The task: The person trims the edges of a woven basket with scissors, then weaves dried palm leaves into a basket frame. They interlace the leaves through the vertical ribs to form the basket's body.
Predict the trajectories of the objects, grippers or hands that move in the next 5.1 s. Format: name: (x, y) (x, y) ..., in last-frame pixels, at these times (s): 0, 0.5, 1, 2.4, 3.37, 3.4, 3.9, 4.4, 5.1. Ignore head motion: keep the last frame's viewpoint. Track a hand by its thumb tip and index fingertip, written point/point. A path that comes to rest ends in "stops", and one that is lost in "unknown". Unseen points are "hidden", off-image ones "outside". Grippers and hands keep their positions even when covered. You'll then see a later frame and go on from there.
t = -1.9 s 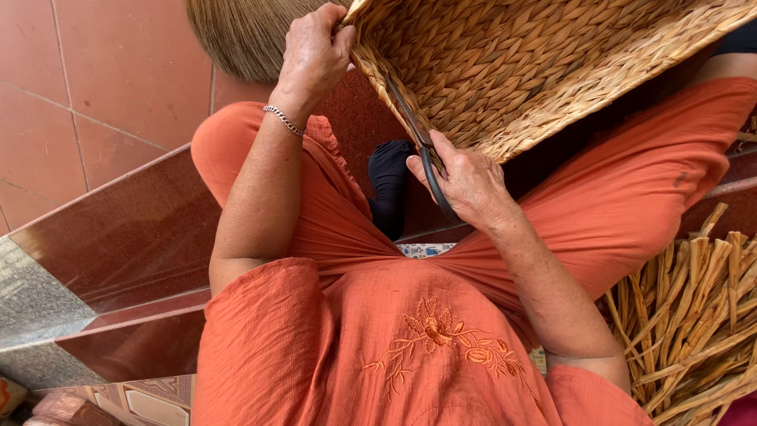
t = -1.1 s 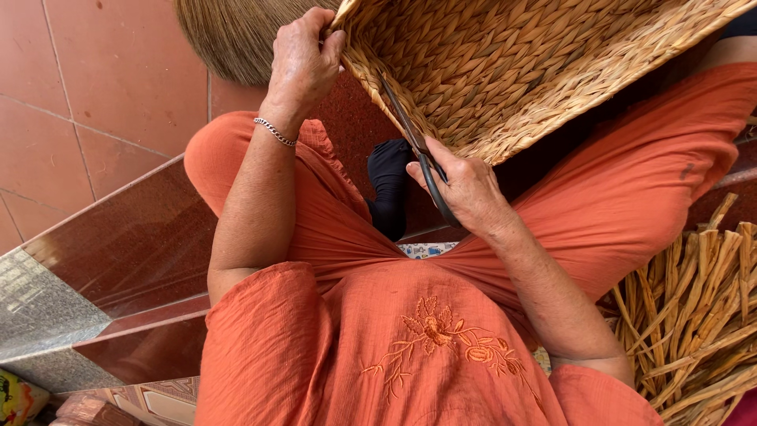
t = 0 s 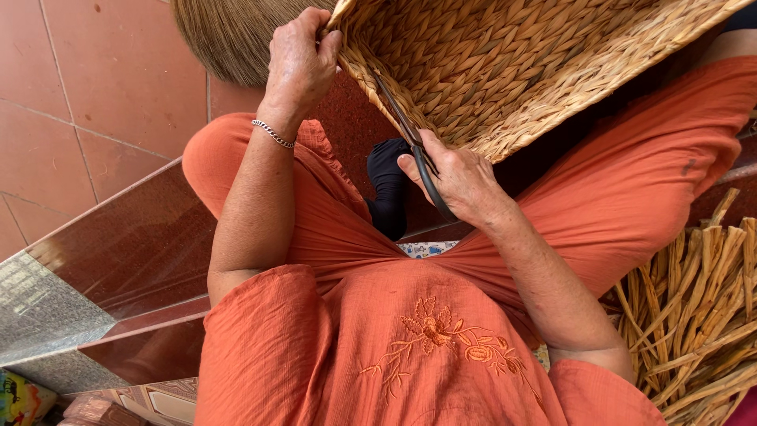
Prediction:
woven rectangular basket: (509, 51) (511, 52) (510, 54) (498, 56) (486, 52) (486, 52) (485, 53) (487, 71) (475, 85)
black-handled scissors: (415, 144) (422, 145) (422, 150) (442, 133) (413, 148) (413, 148) (412, 153) (610, 161) (656, 184)
left hand: (334, 30)/(331, 22) (333, 31)/(329, 23) (388, 56)/(378, 48) (398, 20)/(409, 18) (371, 55)/(374, 59) (371, 55)/(374, 59) (374, 68)/(374, 70) (407, 39)/(412, 4) (422, 165)/(425, 156)
right hand: (402, 161)/(420, 145) (413, 149)/(413, 156) (409, 173)/(422, 137) (433, 149)/(438, 128) (398, 166)/(424, 141) (398, 166)/(423, 142) (399, 169)/(421, 152) (613, 187)/(591, 157) (675, 208)/(632, 194)

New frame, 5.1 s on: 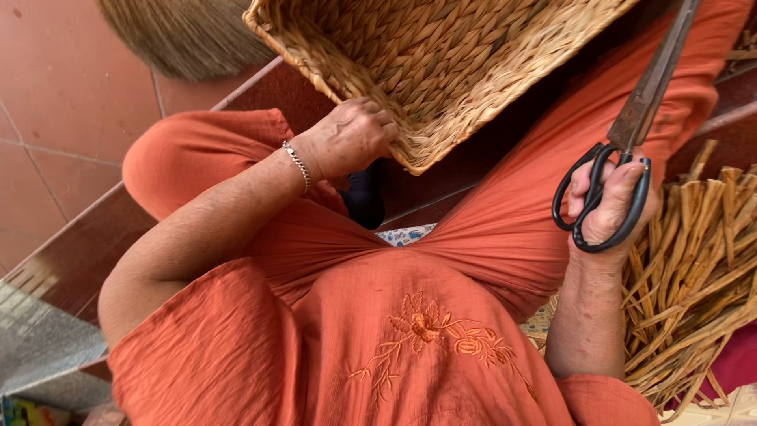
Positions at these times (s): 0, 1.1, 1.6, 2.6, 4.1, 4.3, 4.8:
woven rectangular basket: (432, 53) (434, 37) (439, 5) outside outside outside outside
black-handled scissors: (623, 142) (504, 194) (555, 194) (724, 115) (741, 35) (717, 28) (716, 36)
left hand: (387, 146)/(389, 136) (395, 132)/(398, 138) (406, 134)/(397, 131) (405, 152)/(394, 128) (531, 87)/(521, 21) (414, 174)/(401, 119) (392, 163)/(391, 142)
right hand: (644, 165)/(602, 155) (511, 211)/(493, 191) (583, 214)/(536, 189) (696, 146)/(753, 105) outside/(698, 66) (743, 40)/(681, 59) (756, 62)/(686, 20)

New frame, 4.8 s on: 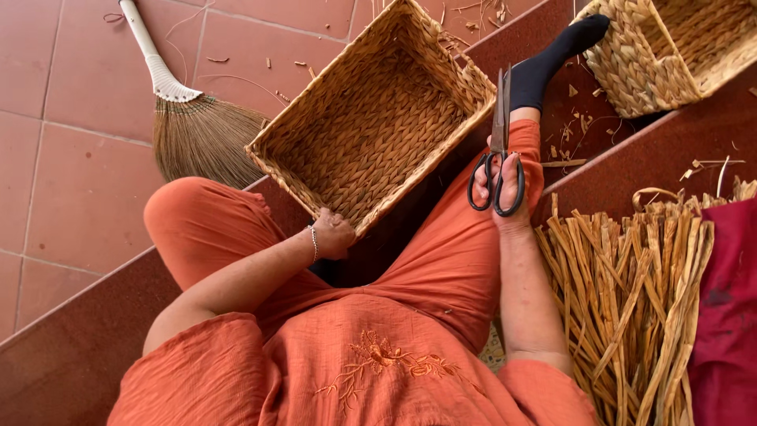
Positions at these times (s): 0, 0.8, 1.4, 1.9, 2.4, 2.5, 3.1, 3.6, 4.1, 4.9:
woven rectangular basket: (373, 122) (349, 154) (346, 157) (346, 156) (347, 160) (347, 160) (347, 160) (368, 135) (350, 107) (208, 152)
black-handled scissors: (499, 148) (444, 108) (440, 90) (436, 80) (437, 98) (448, 101) (537, 173) (595, 213) (563, 221) (509, 189)
left hand: (346, 254)/(344, 240) (380, 26)/(380, 37) (376, 33)/(378, 39) (369, 31)/(371, 38) (354, 71)/(356, 75) (352, 74)/(356, 77) (373, 136)/(377, 139) (361, 263)/(346, 239) (330, 139)/(318, 166) (157, 216)/(168, 197)
right hand: (517, 154)/(486, 145) (457, 97)/(455, 126) (457, 73)/(443, 105) (455, 55)/(443, 98) (436, 102)/(448, 115) (450, 110)/(447, 100) (555, 175)/(530, 172) (602, 208)/(592, 210) (566, 217)/(559, 222) (508, 193)/(510, 198)

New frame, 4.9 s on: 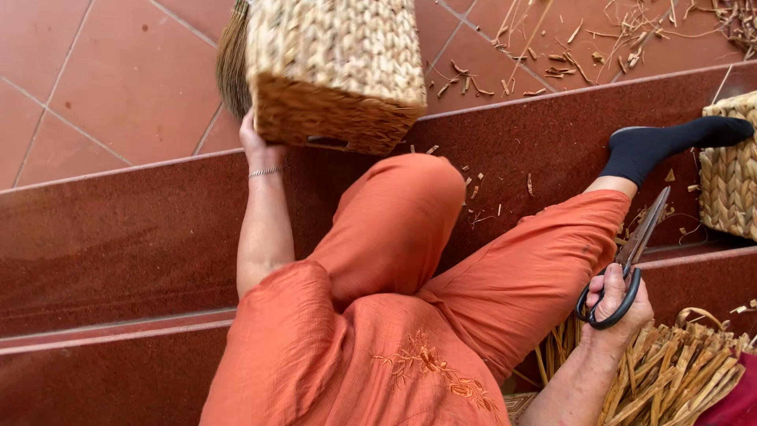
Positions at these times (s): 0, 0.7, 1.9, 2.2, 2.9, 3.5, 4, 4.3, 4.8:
woven rectangular basket: (337, 65) (471, 30) stops
black-handled scissors: (625, 263) (546, 219) (567, 254) (564, 257) (603, 418) (492, 412) (482, 383) stops
yellow basket frame with ribs: hidden hidden hidden outside (670, 61) (613, 78) (594, 70) (625, 55) (600, 59)
bundle of dried palm leaves: (668, 376) (668, 376) (668, 376) (668, 376) (668, 376) (668, 376) (668, 376) (670, 390) (625, 376)
left hand: (254, 101)/(271, 88) (309, 90)/(258, 42) unknown
right hand: (616, 263)/(613, 268) (547, 216)/(542, 220) (518, 266)/(521, 253) (511, 263)/(519, 250) (540, 374)/(570, 391) (457, 398)/(485, 406) (568, 307)/(547, 293) (617, 308)/(588, 298) (596, 326)/(585, 319)

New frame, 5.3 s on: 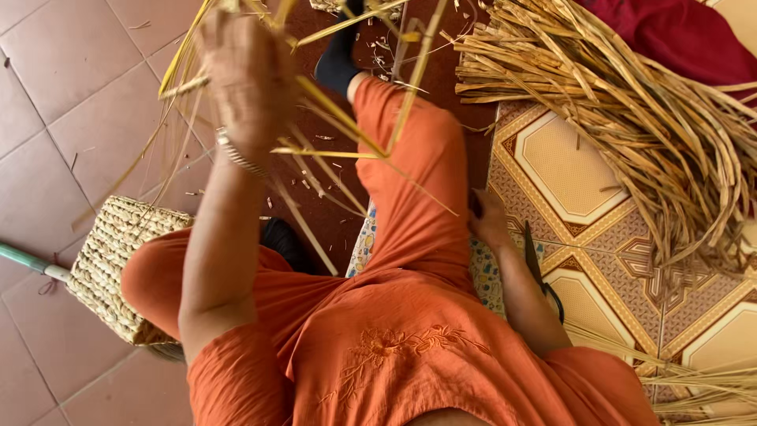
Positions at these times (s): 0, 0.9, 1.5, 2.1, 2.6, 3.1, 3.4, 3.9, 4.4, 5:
yellow basket frame with ribs: (307, 65) (349, 82) (316, 107) (255, 116) (300, 132) (292, 138) (289, 139) (291, 135) (274, 133) (262, 109)
left hand: (270, 31)/(270, 44) (443, 190)/(429, 139) (166, 146)/(187, 152) outside/(44, 215) (155, 221)/(194, 227) (183, 243)/(210, 249) (193, 246)/(217, 248) (193, 246)/(222, 251) (185, 245)/(214, 252) (180, 210)/(205, 214)
right hand: (467, 211)/(476, 188) (462, 110)/(450, 107) (497, 64)/(475, 77) (400, 17)/(386, 2) (428, 78)/(427, 72) (429, 103)/(431, 83) (430, 86)/(435, 58) (424, 85)/(424, 69) (418, 89)/(424, 74) (389, 54)/(387, 45)

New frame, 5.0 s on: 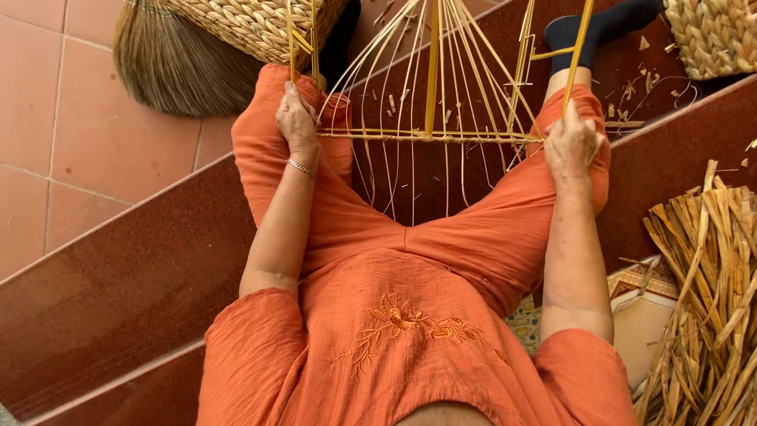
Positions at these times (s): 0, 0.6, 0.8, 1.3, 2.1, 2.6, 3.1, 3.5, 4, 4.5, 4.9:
yellow basket frame with ribs: (432, 65) (426, 39) (422, 16) outside outside outside outside (436, 33) (424, 63) (407, 49) (399, 30)
left hand: (285, 79)/(302, 102) (297, 52)/(284, 33) outside outside outside outside outside (289, 29)/(279, 13) (285, 66)/(294, 65) (294, 77)/(285, 61) (285, 76)/(270, 57)
right hand: (557, 115)/(563, 105) (559, 92)/(562, 73) (562, 56)/(573, 47) outside outside outside outside (625, 52)/(640, 37) (539, 114)/(552, 94) (581, 162)/(594, 151) (614, 265)/(702, 276)

